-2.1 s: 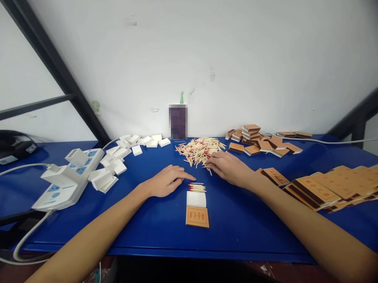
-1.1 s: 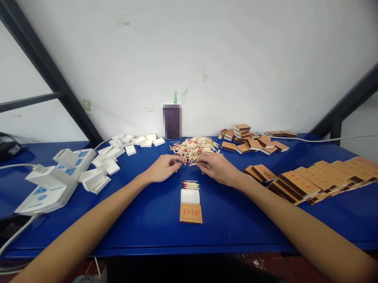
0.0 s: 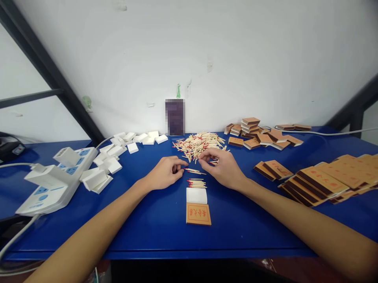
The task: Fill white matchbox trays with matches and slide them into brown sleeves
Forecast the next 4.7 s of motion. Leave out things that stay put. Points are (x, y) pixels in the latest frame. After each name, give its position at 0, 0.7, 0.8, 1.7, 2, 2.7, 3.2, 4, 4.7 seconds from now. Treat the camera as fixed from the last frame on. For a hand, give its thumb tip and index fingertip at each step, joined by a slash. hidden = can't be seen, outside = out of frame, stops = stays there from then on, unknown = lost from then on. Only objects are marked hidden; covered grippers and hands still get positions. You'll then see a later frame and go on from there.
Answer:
red-tipped wooden match: hidden hidden (208, 167) (208, 167) (208, 167) (208, 167) (208, 167) (200, 166) (200, 163)
left hand: (184, 170)/(189, 168) (185, 168)/(187, 168) (185, 168)/(186, 168) (189, 171)/(195, 169) (190, 172)/(196, 170) (192, 170)/(198, 165) (201, 175)/(207, 167) (193, 171)/(199, 165) (193, 170)/(201, 169)
right hand: (200, 160)/(199, 162) (206, 163)/(200, 164) (210, 160)/(208, 163) (220, 163)/(214, 161) (219, 162)/(216, 163) (219, 163)/(215, 164) (216, 163)/(213, 164) (203, 166)/(208, 168) (201, 161)/(204, 165)

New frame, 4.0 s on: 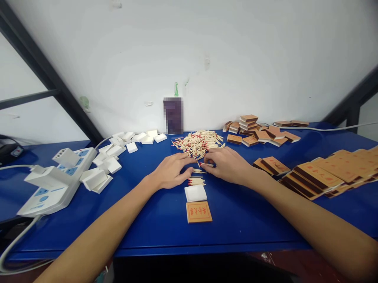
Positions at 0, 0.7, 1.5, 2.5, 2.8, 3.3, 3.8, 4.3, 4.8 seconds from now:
red-tipped wooden match: hidden hidden hidden hidden hidden hidden (209, 160) (200, 167) (200, 167)
left hand: (192, 169)/(198, 163) (192, 168)/(200, 166) (186, 163)/(190, 167) (191, 175)/(199, 176) (191, 174)/(199, 176) (189, 172)/(199, 176) (188, 166)/(196, 169) (187, 163)/(193, 161) (190, 169)/(199, 167)
right hand: (202, 163)/(207, 165) (200, 159)/(203, 163) (200, 172)/(198, 176) (211, 174)/(212, 170) (211, 180)/(209, 174) (218, 156)/(212, 154) (208, 159)/(209, 161) (203, 159)/(198, 159) (205, 159)/(203, 162)

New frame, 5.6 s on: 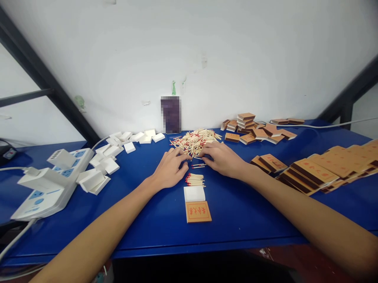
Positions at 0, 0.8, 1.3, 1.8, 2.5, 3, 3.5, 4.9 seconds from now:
left hand: (187, 163)/(192, 161) (185, 161)/(191, 162) (186, 162)/(192, 164) (194, 172)/(200, 167) (192, 169)/(199, 167) (187, 160)/(193, 161) (187, 162)/(192, 163) (189, 164)/(196, 165)
right hand: (203, 157)/(200, 159) (202, 157)/(197, 159) (206, 156)/(199, 155) (203, 157)/(199, 162) (203, 160)/(199, 164) (199, 160)/(196, 163) (196, 164)/(194, 165) (201, 167)/(199, 165)

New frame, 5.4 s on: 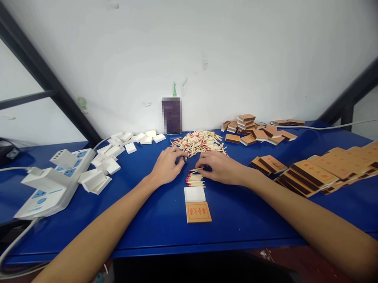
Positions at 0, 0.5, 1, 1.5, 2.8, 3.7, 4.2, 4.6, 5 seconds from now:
left hand: (182, 158)/(188, 158) (181, 159)/(185, 156) (182, 160)/(187, 158) (183, 162)/(191, 158) (185, 162)/(187, 162) (177, 154)/(184, 155) (182, 158)/(187, 158) (186, 160)/(188, 161) (192, 165)/(194, 165)
right hand: (199, 170)/(196, 171) (210, 156)/(204, 156) (208, 158)/(202, 160) (201, 164)/(195, 167) (199, 160)/(193, 159) (196, 160)/(190, 161) (188, 164)/(184, 166) (197, 162)/(191, 166) (198, 162)/(192, 164)

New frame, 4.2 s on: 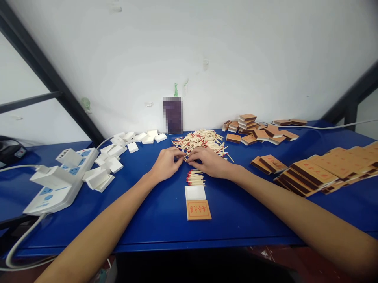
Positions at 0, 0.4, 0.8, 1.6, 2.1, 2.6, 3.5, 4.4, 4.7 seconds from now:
red-tipped wooden match: (188, 160) (192, 161) (192, 161) (192, 164) (192, 164) (193, 164) (195, 164) (197, 167) hidden
left hand: (183, 157)/(188, 157) (187, 159)/(189, 160) (193, 164)/(195, 164) (182, 160)/(189, 160) (179, 158)/(185, 161) (181, 160)/(186, 163) (184, 162)/(189, 166) (181, 162)/(189, 163) (183, 164)/(192, 163)
right hand: (189, 163)/(185, 165) (198, 162)/(192, 165) (199, 161)/(193, 163) (196, 163)/(193, 165) (198, 162)/(193, 163) (207, 155)/(207, 158) (204, 157)/(203, 161) (202, 156)/(198, 157) (202, 159)/(201, 162)

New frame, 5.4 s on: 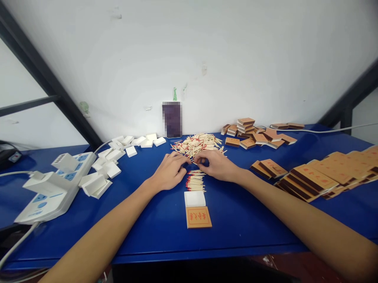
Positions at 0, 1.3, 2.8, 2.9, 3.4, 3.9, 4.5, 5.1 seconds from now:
red-tipped wooden match: hidden hidden (195, 143) (198, 145) (193, 155) (192, 164) (191, 163) (193, 166)
left hand: (183, 168)/(191, 166) (181, 166)/(190, 166) (178, 163)/(187, 160) (179, 163)/(187, 160) (188, 161)/(189, 164) (187, 165)/(192, 164) stops
right hand: (199, 164)/(194, 165) (202, 167)/(200, 172) (196, 145)/(195, 146) (197, 146)/(197, 148) (193, 154)/(196, 156) (201, 159)/(198, 159) (194, 160)/(191, 162) (201, 153)/(202, 157)

